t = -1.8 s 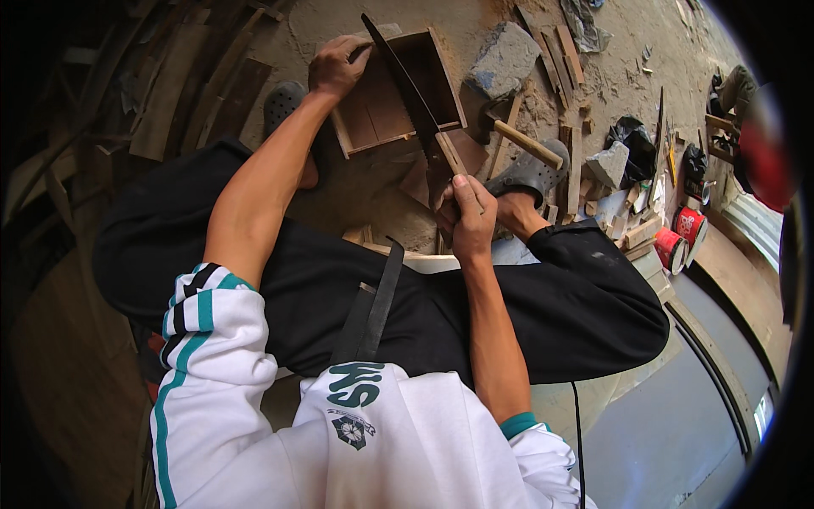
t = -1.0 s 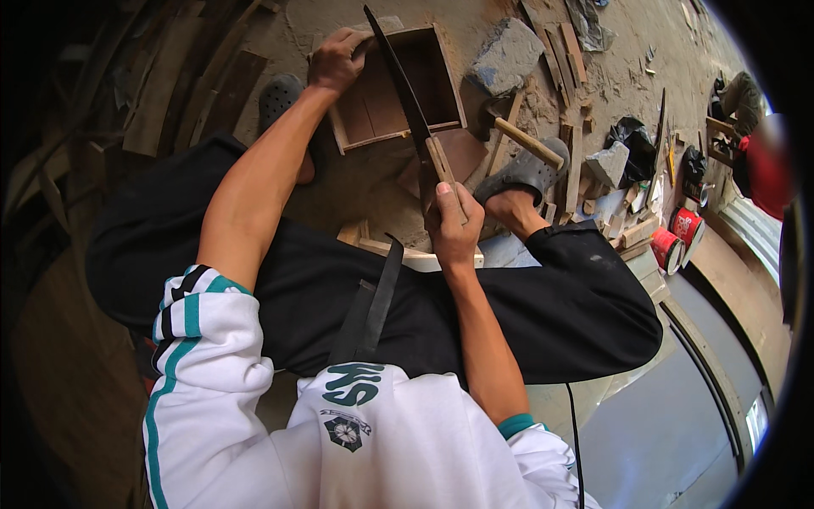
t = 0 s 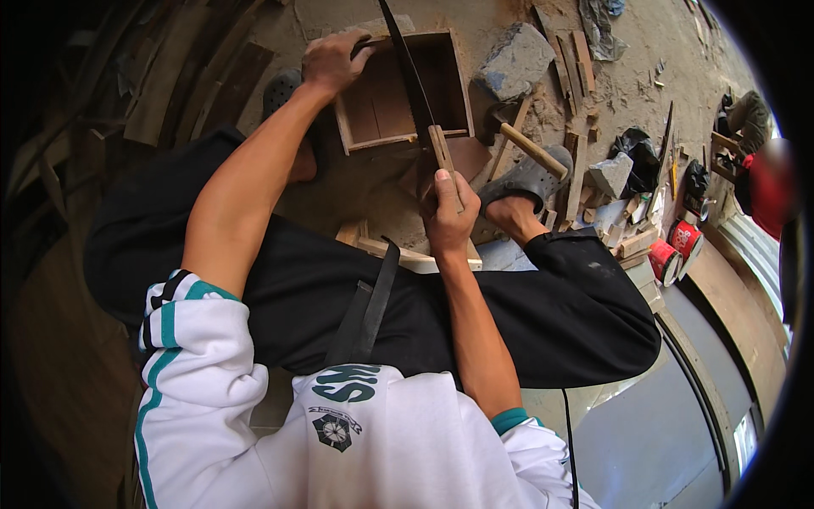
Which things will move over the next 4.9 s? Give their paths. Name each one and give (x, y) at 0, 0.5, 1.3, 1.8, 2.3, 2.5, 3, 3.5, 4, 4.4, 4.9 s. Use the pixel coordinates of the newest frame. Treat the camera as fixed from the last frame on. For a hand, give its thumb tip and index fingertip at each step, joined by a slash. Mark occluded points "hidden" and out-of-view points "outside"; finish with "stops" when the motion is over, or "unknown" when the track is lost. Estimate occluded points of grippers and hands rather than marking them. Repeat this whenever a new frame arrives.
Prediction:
hand saw with wooden handle: (424, 118) (422, 112) (422, 121) (422, 105) (425, 97) (425, 104) (425, 89) (428, 118) (419, 69) (421, 72) (412, 118)
right hand: (442, 172)/(434, 197) (443, 167)/(435, 191) (436, 169)/(434, 194) (437, 160)/(427, 182) (448, 151)/(435, 177) (445, 163)/(431, 182) (449, 139)/(442, 166) (455, 160)/(440, 185) (444, 113)/(429, 136) (450, 117)/(434, 142) (451, 154)/(434, 180)

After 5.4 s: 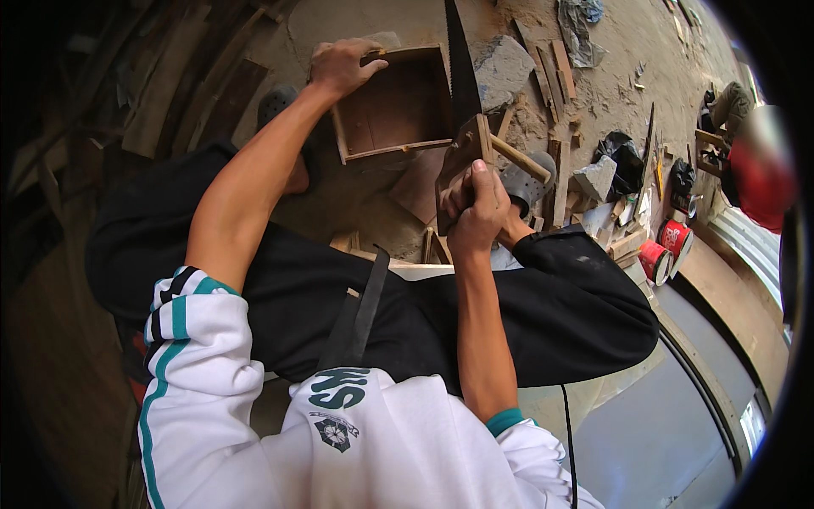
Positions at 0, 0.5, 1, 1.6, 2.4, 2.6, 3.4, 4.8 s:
hand saw with wooden handle: (467, 111) (462, 121) (405, 140) (397, 160) (397, 139) (402, 145) (409, 145) (398, 140)
left hand: (379, 58)/(375, 48) (376, 39)/(370, 38) (367, 59)/(368, 48) (362, 65)/(369, 50) (361, 64)/(368, 49) (364, 64)/(370, 48) stops
right hand: (481, 161)/(469, 186) (455, 183)/(450, 205) (404, 210)/(413, 215) (393, 232)/(412, 242) (394, 211)/(411, 219) (398, 215)/(416, 222) (415, 199)/(419, 213) (395, 202)/(405, 206)

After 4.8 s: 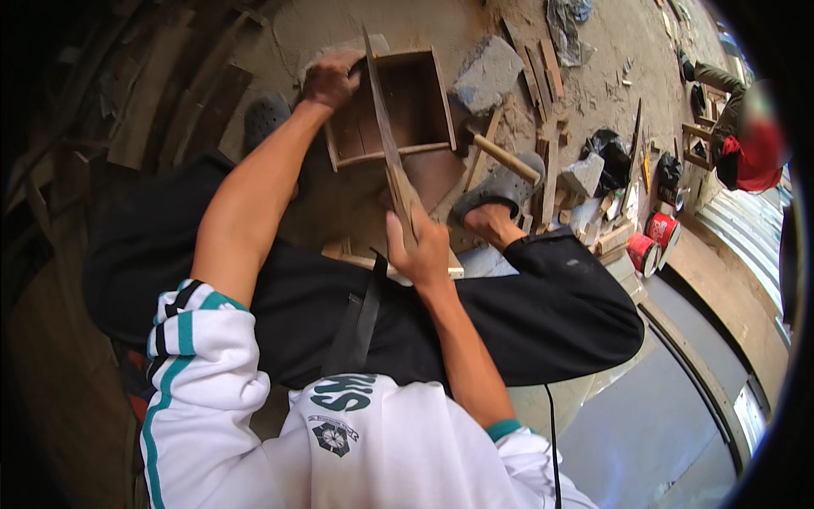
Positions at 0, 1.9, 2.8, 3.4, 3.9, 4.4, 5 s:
hand saw with wooden handle: (389, 146) (412, 138) (403, 140) (409, 136) (405, 124) (390, 132) (428, 113)
left hand: (356, 68)/(363, 50) (364, 63)/(367, 51) (364, 62)/(366, 51) (366, 61)/(368, 52) (364, 62)/(368, 52) (356, 64)/(363, 52) (370, 59)/(370, 48)
right hand: (388, 209)/(398, 212) (421, 197)/(417, 201) (405, 202)/(410, 210) (428, 183)/(425, 207) (414, 175)/(410, 190) (382, 198)/(395, 202) (433, 170)/(428, 189)

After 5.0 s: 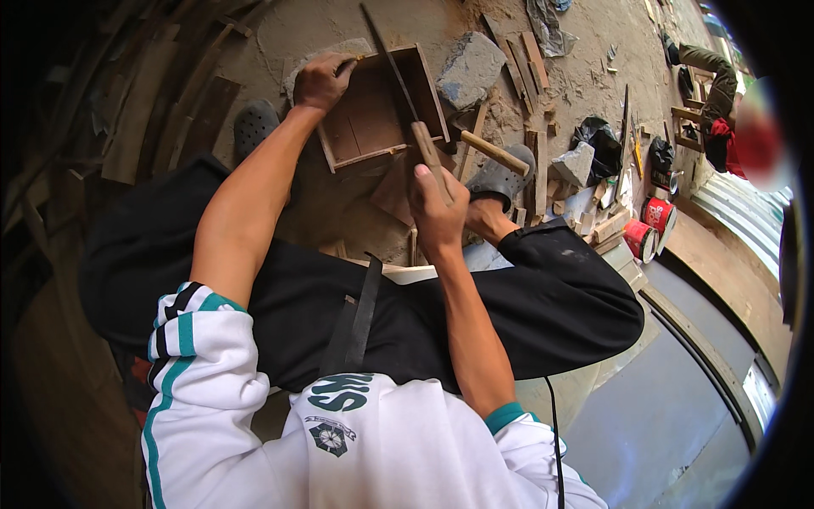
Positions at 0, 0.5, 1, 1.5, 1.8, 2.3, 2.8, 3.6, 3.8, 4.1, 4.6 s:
hand saw with wooden handle: (412, 113) (455, 128) (477, 129) (500, 136) (505, 138) (502, 134) (498, 134) (481, 132) (481, 132) (471, 130) (477, 127)
open wooden box: (380, 107) (374, 108) (358, 102) (354, 102) (349, 101) (356, 103) (357, 102) (355, 103) (359, 103) (359, 102) (367, 106)
left hand: (353, 64)/(352, 53) (358, 61)/(356, 53) (347, 58)/(343, 52) (340, 61)/(334, 52) (334, 52)/(327, 50) (338, 65)/(335, 56) (346, 55)/(347, 53) (342, 60)/(340, 52) (345, 54)/(344, 52) (346, 48)/(342, 43) (321, 88)/(314, 82)
right hand: (420, 169)/(416, 188) (460, 186)/(451, 208) (469, 180)/(452, 197) (492, 178)/(472, 199) (497, 175)/(477, 192) (491, 173)/(470, 196) (487, 173)/(467, 194) (475, 170)/(457, 184) stops

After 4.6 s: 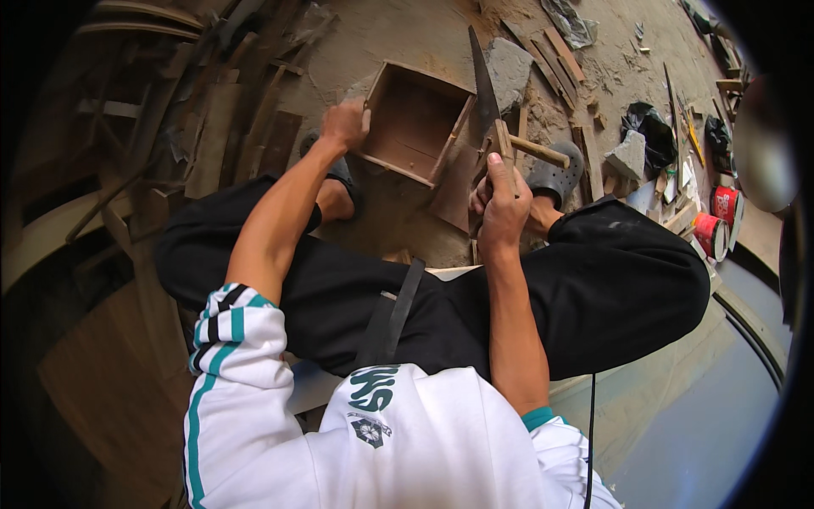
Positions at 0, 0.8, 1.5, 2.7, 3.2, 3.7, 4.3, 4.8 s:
hand saw with wooden handle: (490, 115) (423, 130) (409, 162) (400, 147) (400, 153) (393, 128) (395, 140) (394, 143)
left hand: (367, 111)/(361, 107) (353, 108)/(347, 102) (374, 101)/(371, 91) (374, 98)/(370, 93) stops
right hand: (494, 154)/(488, 177) (436, 188)/(448, 200) (423, 226)/(433, 226) (414, 207)/(430, 212) (414, 205)/(420, 203) (410, 183)/(417, 182) (409, 190)/(417, 190) (413, 196)/(416, 191)

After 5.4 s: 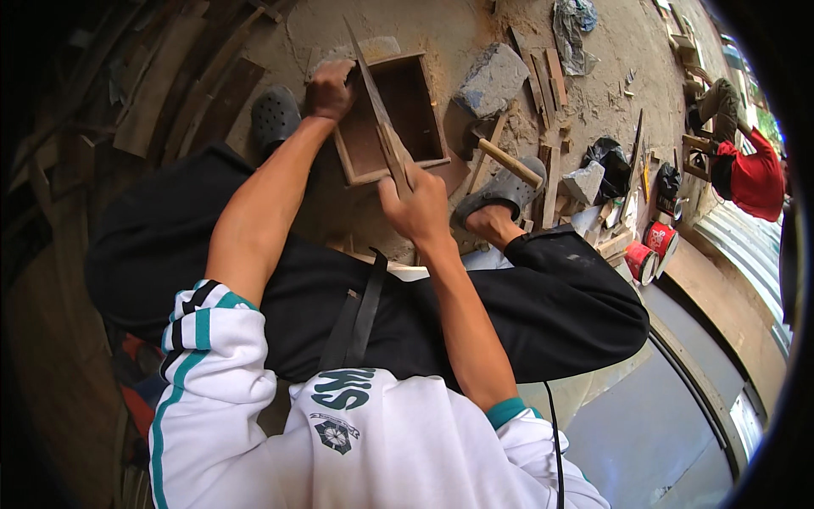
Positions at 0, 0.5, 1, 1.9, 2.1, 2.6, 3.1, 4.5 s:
hand saw with wooden handle: (383, 120) (387, 142) (383, 117) (387, 120) (389, 135) (475, 156) (425, 141) (410, 145)
left hand: (356, 72)/(352, 66) (352, 73)/(353, 68) (353, 72)/(352, 66) (362, 67)/(357, 65) (361, 66)/(356, 63) (365, 65)/(363, 58) (346, 74)/(344, 66) (368, 63)/(365, 54)
right hand: (393, 185)/(394, 181) (392, 202)/(396, 195) (388, 184)/(395, 177) (392, 174)/(396, 180) (400, 195)/(407, 204) (490, 224)/(486, 231) (443, 201)/(436, 217) (422, 204)/(419, 222)

